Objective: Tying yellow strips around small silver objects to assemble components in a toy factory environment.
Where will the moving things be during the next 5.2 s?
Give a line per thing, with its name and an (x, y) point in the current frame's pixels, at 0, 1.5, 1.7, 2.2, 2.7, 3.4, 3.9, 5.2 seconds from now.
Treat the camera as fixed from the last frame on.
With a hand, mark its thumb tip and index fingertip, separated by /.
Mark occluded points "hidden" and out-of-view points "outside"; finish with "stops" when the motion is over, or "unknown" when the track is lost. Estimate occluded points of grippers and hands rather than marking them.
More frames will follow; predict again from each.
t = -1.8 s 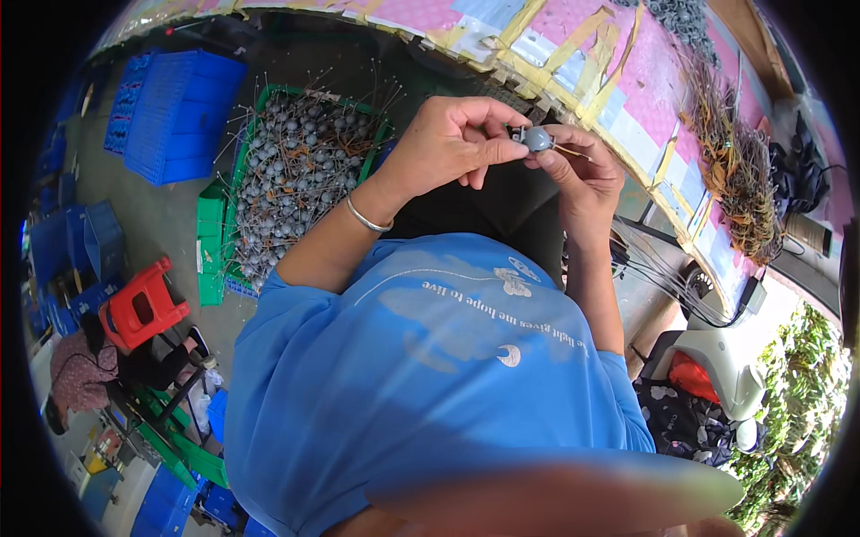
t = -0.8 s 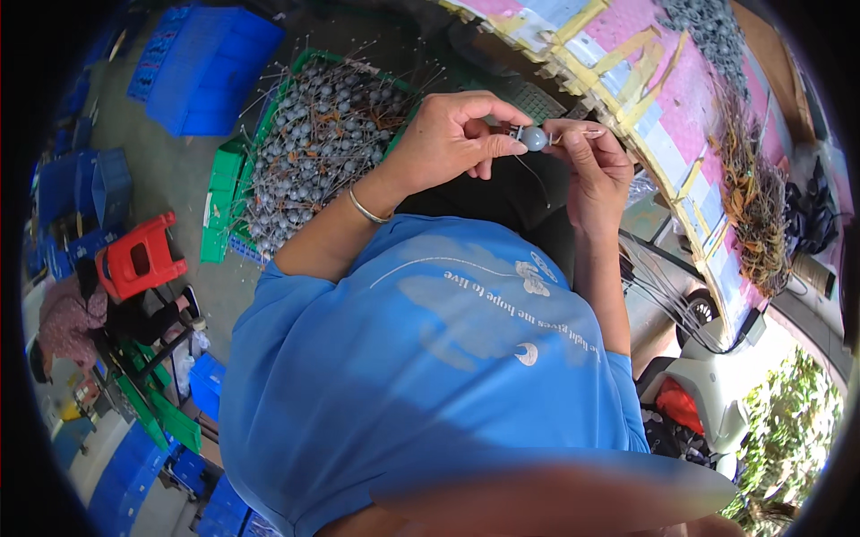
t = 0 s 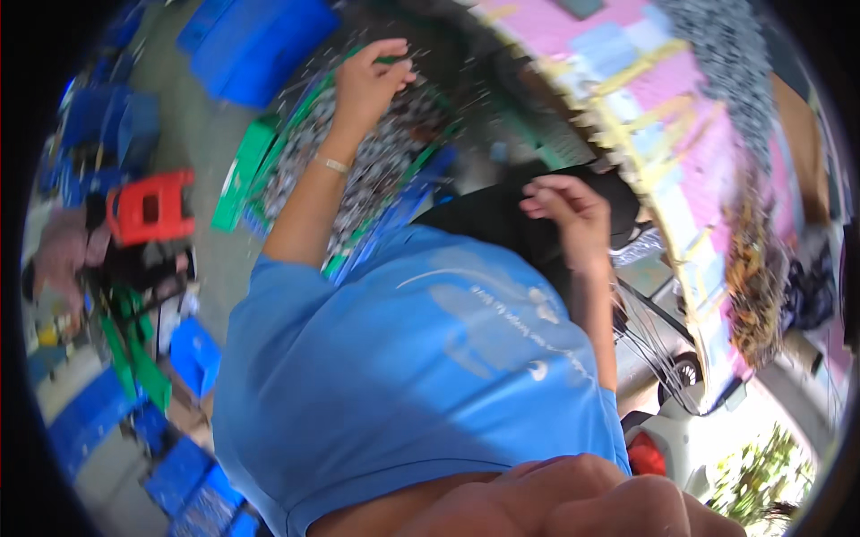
gray plastic half shell: hidden (635, 200) (614, 187) (615, 208) (609, 209) (634, 191) (624, 174) (627, 221)
thin yellow strip: hidden hidden hidden hidden hidden (645, 205) (618, 203) (626, 266)
left hand: (412, 65)/(407, 46) (629, 205)/(648, 194) (610, 196)/(628, 184) (613, 215)/(629, 200) (605, 218)/(620, 204) (624, 197)/(644, 177) (620, 165)/(632, 163) (615, 225)/(639, 200)
right hand: (543, 192)/(537, 181) (734, 145)/(736, 132) (740, 149)/(741, 144) (725, 218)/(727, 210) (815, 254)/(816, 245) (637, 214)/(639, 208) (618, 219)/(624, 215) (644, 195)/(635, 184)

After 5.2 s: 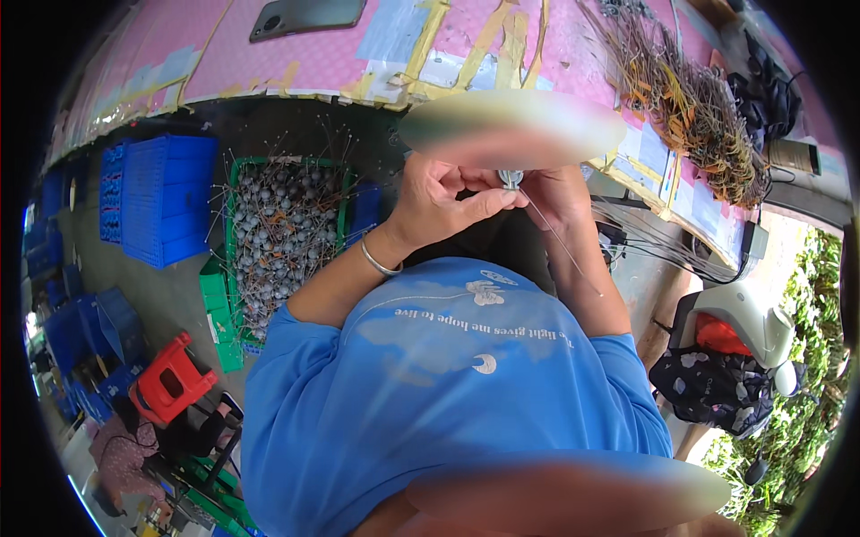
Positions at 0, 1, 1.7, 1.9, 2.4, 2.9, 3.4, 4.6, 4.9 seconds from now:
gray plastic half shell: (511, 177) (463, 170) (471, 143) (469, 151) (488, 144) (486, 128) (475, 177) hidden hidden
thin yellow strip: (540, 217) (496, 199) hidden hidden hidden (512, 116) (484, 239) hidden hidden
gray plastic dome cap: hidden hidden (483, 138) (483, 146) (497, 143) (493, 124) (486, 174) hidden hidden
left hand: (502, 190)/(510, 149) (462, 192)/(469, 155) (474, 165)/(469, 119) (473, 167)/(471, 130) (483, 161)/(497, 117) (490, 148)/(478, 102) (476, 192)/(470, 165) (305, 57)/(300, 36) outside
right hand: (516, 137)/(501, 133) outside (500, 156)/(495, 131) (495, 163)/(490, 140) (510, 143)/(489, 121) (504, 127)/(497, 102) (498, 185)/(492, 160) (615, 94)/(623, 75) (646, 92)/(651, 91)

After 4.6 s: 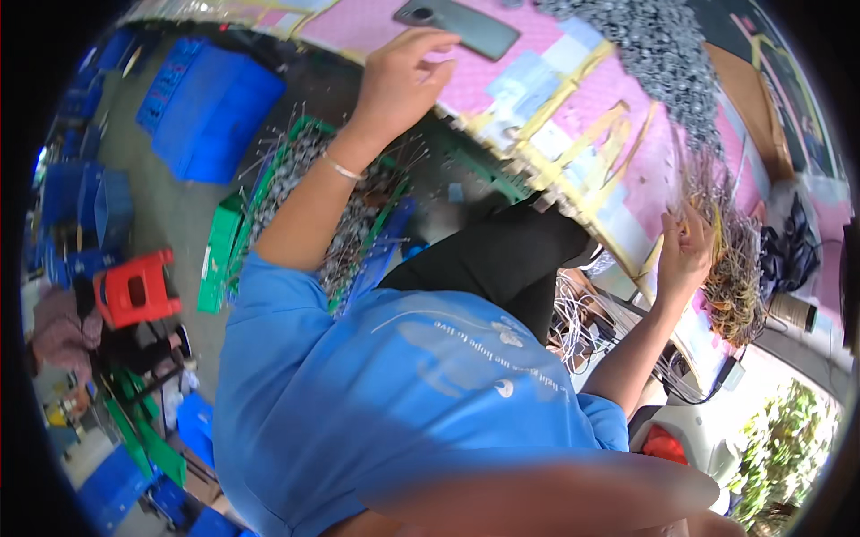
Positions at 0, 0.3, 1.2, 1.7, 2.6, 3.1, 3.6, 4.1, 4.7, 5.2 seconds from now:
gray plastic half shell: hidden hidden (575, 241) (574, 218) (577, 251) (565, 260) (554, 226) (543, 229) (560, 193) (568, 224)
thin yellow strip: hidden hidden (684, 242) (568, 229) (560, 273) (550, 303) (529, 282) (545, 290) (576, 243) (576, 268)
gray plastic dome cap: hidden hidden hidden hidden hidden hidden hidden hidden (617, 145) (580, 228)
left hand: (449, 59)/(456, 39) (542, 3)/outside (575, 256)/(587, 236) (570, 229)/(584, 205) (573, 238)/(589, 236) (567, 245)/(573, 250) (546, 247)/(569, 209) (535, 248)/(554, 216) (556, 214)/(563, 175) (560, 242)/(576, 208)
right hand: (672, 218)/(685, 206) (696, 225)/(699, 225) (680, 273)/(688, 264) (585, 234)/(599, 218) (592, 237)/(588, 227) (600, 237)/(587, 235) (578, 198)/(571, 194) (658, 97)/(665, 93) (621, 162)/(630, 139) (583, 247)/(588, 228)

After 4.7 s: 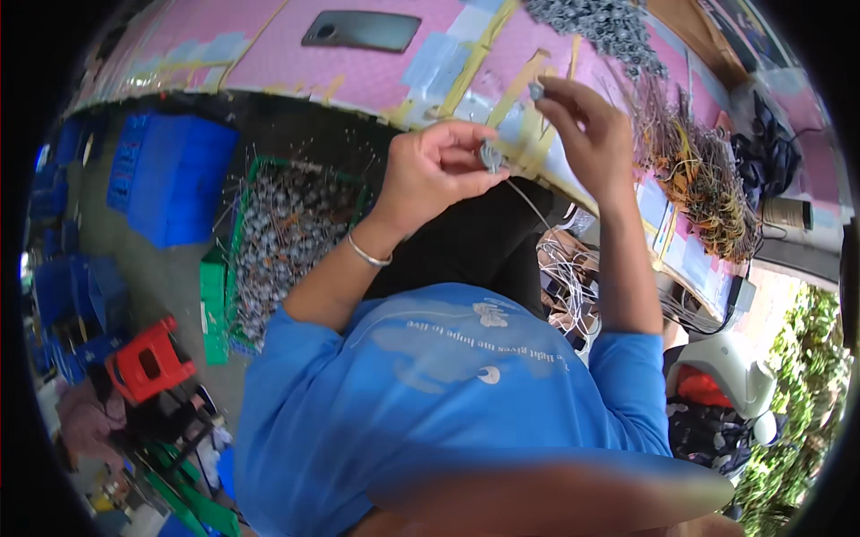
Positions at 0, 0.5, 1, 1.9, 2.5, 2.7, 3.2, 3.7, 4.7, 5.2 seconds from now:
gray plastic half shell: (492, 156) (508, 183) (496, 181) (495, 192) (461, 213) (433, 205) hidden hidden hidden hidden
thin yellow strip: (524, 199) (531, 224) (519, 227) (477, 260) (450, 281) (430, 263) hidden hidden hidden hidden
gray plastic dome cap: (536, 91) (519, 182) (504, 181) (502, 189) (468, 210) (437, 202) hidden hidden hidden hidden
gray plastic half shell: hidden hidden hidden hidden hidden hidden hidden hidden (531, 202) (509, 171)
left hand: (494, 177)/(490, 138) (506, 203)/(510, 165) (492, 199)/(503, 163) (488, 203)/(479, 185) (449, 225)/(444, 207) (419, 225)/(411, 210) (293, 201)/(278, 180) outside (536, 214)/(543, 193) (503, 171)/(517, 150)
right hand: (545, 106)/(548, 81) (529, 200)/(528, 180) (519, 191)/(514, 175) (512, 204)/(513, 177) (480, 219)/(473, 195) (480, 182)/(463, 172) (497, 188)/(490, 168) (646, 151)/(650, 140) (550, 193)/(549, 188) (517, 210)/(538, 188)

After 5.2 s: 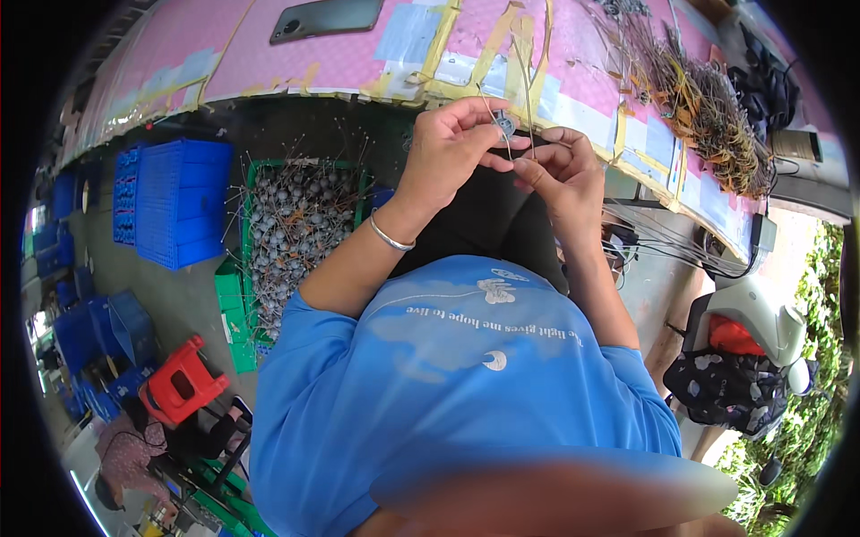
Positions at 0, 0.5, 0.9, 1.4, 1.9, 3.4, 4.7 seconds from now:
gray plastic half shell: (504, 126) (534, 188) (528, 175) (516, 153) (512, 166) (498, 138) (523, 135)
thin yellow strip: (512, 157) (526, 243) (539, 236) (556, 194) (546, 199) hidden hidden
gray plastic dome cap: hidden hidden hidden hidden hidden (511, 132) (531, 133)
left hand: (498, 127)/(509, 104) (525, 178)/(542, 167) (525, 168)/(531, 163) (516, 175)/(524, 132) (508, 187)/(518, 150) (503, 158)/(497, 119) (523, 162)/(529, 116)
right hand: (520, 165)/(538, 140) (545, 151)/(526, 138) (550, 135)/(539, 135) (561, 80)/(551, 77) (620, 13)/(628, 13) (522, 147)/(518, 123) (538, 134)/(513, 120)

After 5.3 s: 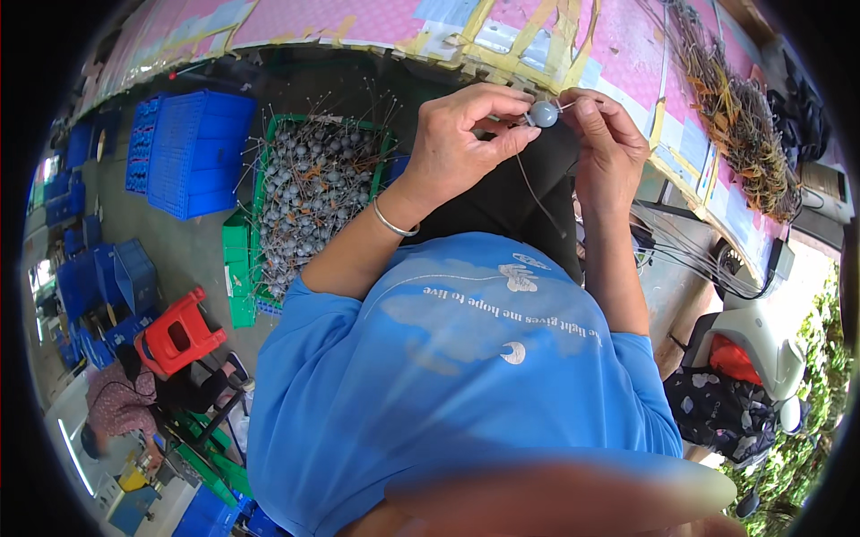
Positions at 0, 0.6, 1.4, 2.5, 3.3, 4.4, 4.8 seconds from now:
gray plastic half shell: (537, 115) (464, 149) (308, 174) hidden hidden hidden hidden
thin yellow strip: (527, 181) (465, 218) hidden hidden hidden hidden hidden
gray plastic dome cap: (546, 114) (472, 146) (310, 170) hidden hidden hidden hidden
gray plastic half shell: hidden hidden hidden outside (517, 103) (544, 144) (550, 130)
thin yellow strip: hidden hidden hidden hidden (515, 95) (551, 189) (562, 188)
left hand: (532, 130)/(524, 109) (455, 162)/(450, 143) (307, 182)/(295, 167) outside (516, 109)/(525, 87) (537, 132)/(550, 127) (545, 141)/(555, 113)
right hand: (579, 104)/(569, 98) (491, 153)/(480, 129) (431, 176)/(414, 154) (695, 111)/(701, 110) (553, 108)/(551, 109) (567, 113)/(546, 110) (560, 104)/(548, 103)

